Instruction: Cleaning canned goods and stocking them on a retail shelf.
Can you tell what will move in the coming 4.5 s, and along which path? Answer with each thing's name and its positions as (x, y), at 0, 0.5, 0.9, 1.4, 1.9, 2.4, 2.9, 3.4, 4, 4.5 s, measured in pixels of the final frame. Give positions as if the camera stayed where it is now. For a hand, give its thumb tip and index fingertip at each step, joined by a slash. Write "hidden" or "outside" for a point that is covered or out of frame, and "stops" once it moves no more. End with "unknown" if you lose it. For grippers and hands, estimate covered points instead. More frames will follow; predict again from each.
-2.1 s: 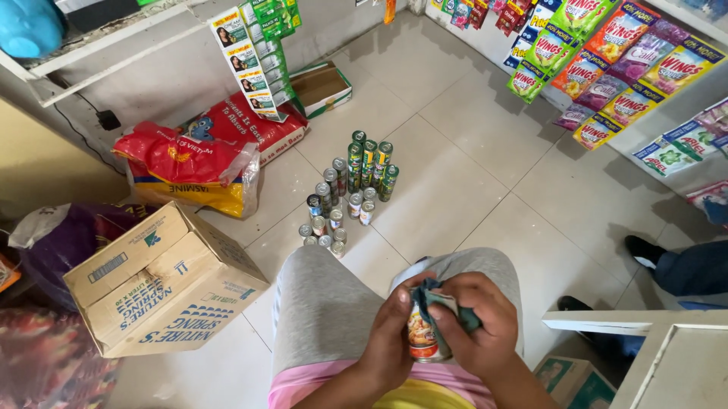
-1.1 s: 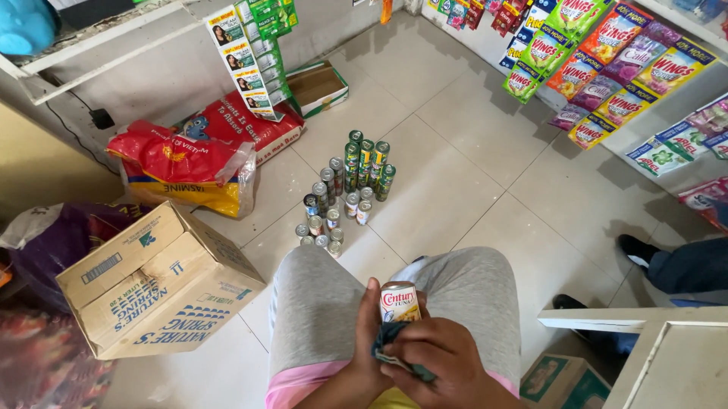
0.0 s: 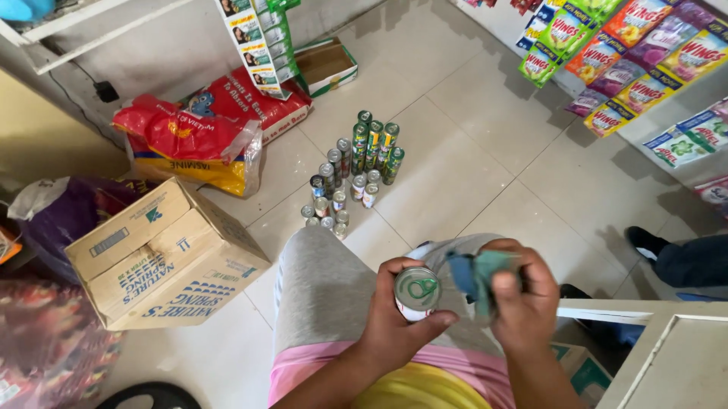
Century Tuna can: (416, 295) (411, 313) (411, 322) (413, 316) (422, 315) (420, 306) (423, 320) (421, 312) (420, 314) (421, 307)
blue-green cleaning cloth: (480, 276) (481, 312) (443, 321) (441, 338) (444, 336) (449, 309) (447, 339) (451, 322) (438, 337) (438, 334)
left hand: (447, 315)/(417, 268) (434, 314)/(415, 281) (435, 314)/(420, 282) (428, 311)/(420, 283) (431, 311)/(431, 286) (428, 302)/(426, 271) (438, 324)/(440, 295) (433, 307)/(429, 281) (428, 307)/(428, 281) (428, 302)/(424, 278)
right hand: (489, 284)/(493, 267) (476, 329)/(479, 304) (426, 323)/(438, 308) (416, 340)/(428, 316) (425, 322)/(433, 311) (436, 300)/(444, 285) (435, 335)/(434, 325) (442, 319)/(443, 302) (423, 343)/(432, 337) (425, 333)/(427, 325)

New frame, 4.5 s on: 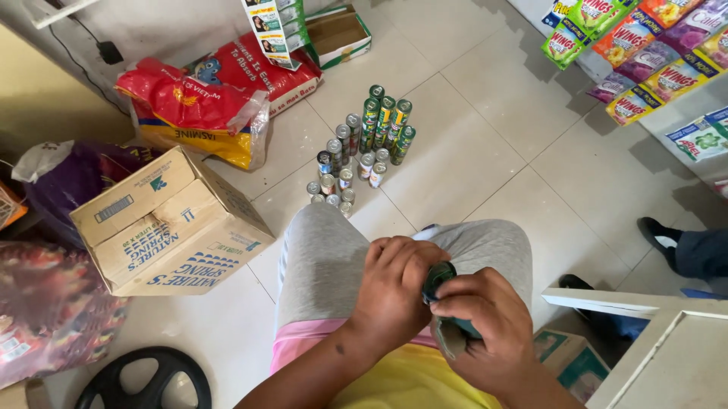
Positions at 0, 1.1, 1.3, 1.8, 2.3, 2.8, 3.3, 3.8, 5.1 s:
blue-green cleaning cloth: (449, 312) (449, 295) (448, 293) (447, 296) (450, 303) (516, 298) (451, 296) stops
right hand: (435, 311)/(439, 303) (443, 295)/(446, 276) (439, 295)/(441, 276) (440, 299)/(442, 281) (443, 304)/(444, 289) (484, 287)/(508, 278) (449, 304)/(451, 283) (450, 304)/(445, 277) (433, 282)/(441, 269)

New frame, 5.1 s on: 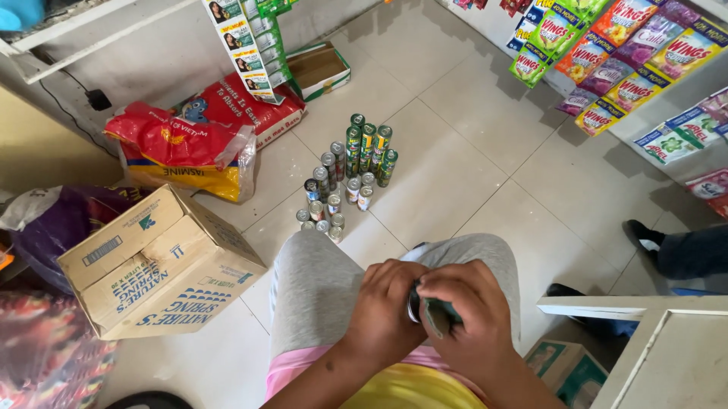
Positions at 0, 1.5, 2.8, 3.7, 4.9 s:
Century Tuna can: (415, 303) (393, 289) (403, 302) (416, 317) (408, 305)
blue-green cleaning cloth: (436, 314) (389, 322) (399, 322) (417, 280) (405, 286)
left hand: (430, 307)/(423, 278) (367, 249)/(405, 266) (377, 261)/(420, 278) (398, 269)/(431, 271) (385, 264)/(415, 269)
right hand: (420, 302)/(425, 288) (394, 338)/(390, 330) (402, 342)/(402, 337) (408, 304)/(407, 298) (403, 302)/(402, 297)

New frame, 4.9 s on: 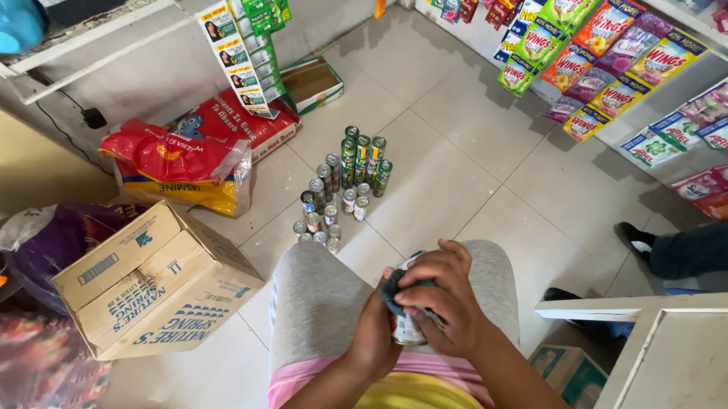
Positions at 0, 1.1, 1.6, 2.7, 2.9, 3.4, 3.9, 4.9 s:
Century Tuna can: (407, 312) (410, 306) (410, 298) (406, 306) (396, 293) (404, 315) (421, 307) (472, 36)
blue-green cleaning cloth: (403, 293) (403, 317) (389, 326) (402, 306) (386, 313) (407, 286) (440, 262) (461, 207)
left hand: (383, 273)/(413, 277) (382, 268)/(428, 272) (378, 263)/(424, 260) (385, 278)/(420, 283) (368, 265)/(410, 268) (380, 271)/(421, 269) (398, 269)/(431, 272) (493, 44)/(462, 21)
right hand: (401, 310)/(400, 304) (403, 334)/(401, 327) (388, 351)/(382, 347) (396, 318)/(399, 302) (381, 336)/(384, 319) (408, 300)/(409, 292) (435, 280)/(445, 266) (448, 197)/(445, 195)

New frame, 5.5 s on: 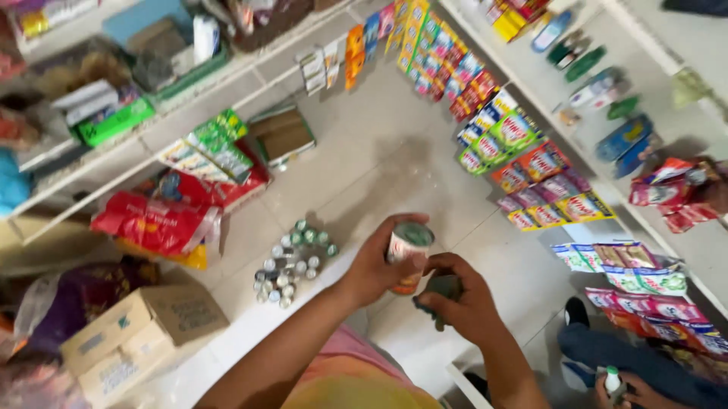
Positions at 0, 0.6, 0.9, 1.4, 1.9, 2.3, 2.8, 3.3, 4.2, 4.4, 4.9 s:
Century Tuna can: (408, 254) (466, 18) outside outside outside outside outside outside outside hidden hidden
blue-green cleaning cloth: (439, 295) (477, 76) outside outside outside outside outside outside outside outside (317, 1)
left hand: (417, 257)/(419, 220) (472, 42)/(471, 5) outside outside outside outside outside outside outside outside outside/(308, 16)
right hand: (425, 295)/(430, 270) (448, 80)/(464, 50) outside outside outside outside outside outside outside outside outside

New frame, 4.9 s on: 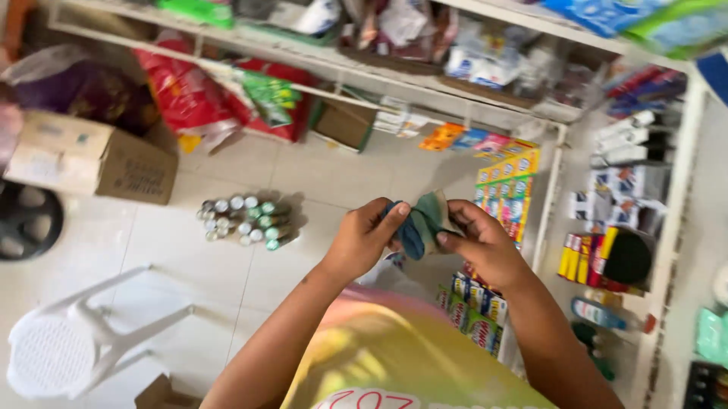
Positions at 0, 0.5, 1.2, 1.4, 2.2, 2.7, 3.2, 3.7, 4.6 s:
blue-green cleaning cloth: (420, 225) (152, 268) (40, 208) (50, 177) (105, 166) (176, 225) (189, 250) (199, 246) (206, 237)
white plastic stool: (66, 350) (66, 350) (66, 350) (66, 350) (66, 350) (66, 350) (132, 310) (152, 283) (134, 280)
left hand: (404, 209)/(397, 227) (146, 268)/(147, 262) (13, 209)/(13, 205) (13, 173)/(10, 164) (94, 159)/(106, 141) (154, 230)/(167, 222) (181, 252)/(186, 249) (194, 242)/(199, 242) (200, 232)/(205, 225)
right hand: (438, 239)/(435, 210) (166, 241)/(162, 254) (55, 205)/(68, 191) (73, 190)/(93, 169) (107, 193)/(132, 175) (163, 242)/(177, 237) (138, 298)/(157, 284) (157, 301)/(162, 297) (207, 241)/(215, 238)

